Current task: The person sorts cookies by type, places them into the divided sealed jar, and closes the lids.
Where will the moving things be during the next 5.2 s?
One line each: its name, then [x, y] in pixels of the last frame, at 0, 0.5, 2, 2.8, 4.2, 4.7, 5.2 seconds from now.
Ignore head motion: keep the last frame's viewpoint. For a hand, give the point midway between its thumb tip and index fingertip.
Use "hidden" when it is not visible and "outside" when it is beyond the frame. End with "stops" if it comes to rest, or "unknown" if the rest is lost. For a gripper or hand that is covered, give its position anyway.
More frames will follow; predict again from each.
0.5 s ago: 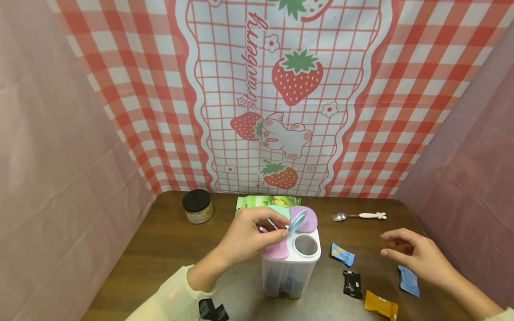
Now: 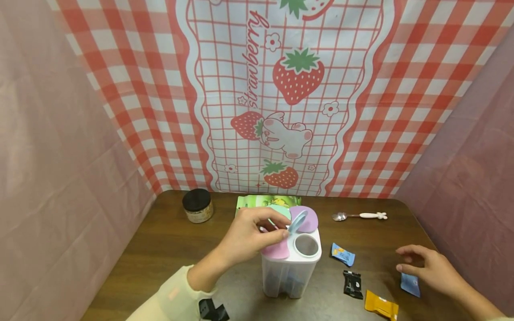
light blue cookie packet: [410, 284] [410, 281] [405, 273] [364, 241] [306, 248] hidden hidden
right hand: [395, 258] [401, 270] [399, 262] [361, 227] [302, 239] [307, 249] [321, 237]

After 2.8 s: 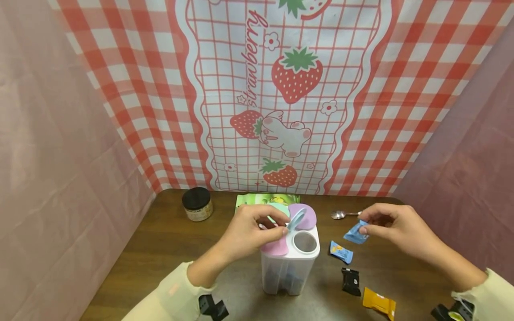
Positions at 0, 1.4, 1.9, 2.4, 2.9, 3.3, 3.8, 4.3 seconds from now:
light blue cookie packet: [357, 233] [303, 240] hidden hidden hidden hidden hidden hidden
right hand: [359, 225] [300, 236] [305, 246] [319, 234] [341, 226] [344, 238] [344, 247] [341, 249]

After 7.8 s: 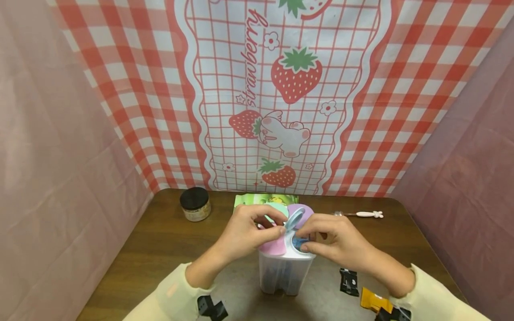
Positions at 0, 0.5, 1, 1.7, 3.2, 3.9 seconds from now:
right hand: [300, 242] [305, 251] [327, 244] [373, 271] [376, 299] [382, 299]

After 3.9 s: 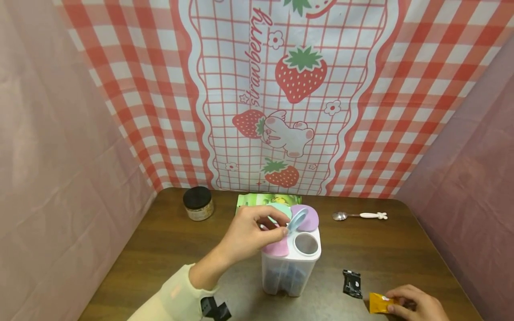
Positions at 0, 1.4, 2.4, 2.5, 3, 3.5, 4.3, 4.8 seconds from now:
orange cookie packet: [382, 304] [334, 224] [304, 241] [303, 241] [301, 244] hidden hidden hidden
right hand: [386, 302] [347, 222] [308, 239] [305, 241] [305, 246] [324, 238] [353, 270] [356, 278]

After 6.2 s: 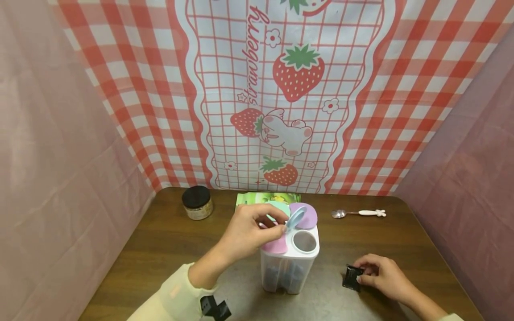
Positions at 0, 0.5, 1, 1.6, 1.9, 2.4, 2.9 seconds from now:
black cookie packet: [353, 277] [349, 253] [339, 233] [311, 231] [305, 236] [302, 242] hidden
right hand: [354, 273] [351, 250] [345, 229] [321, 228] [313, 234] [311, 245] [309, 237]

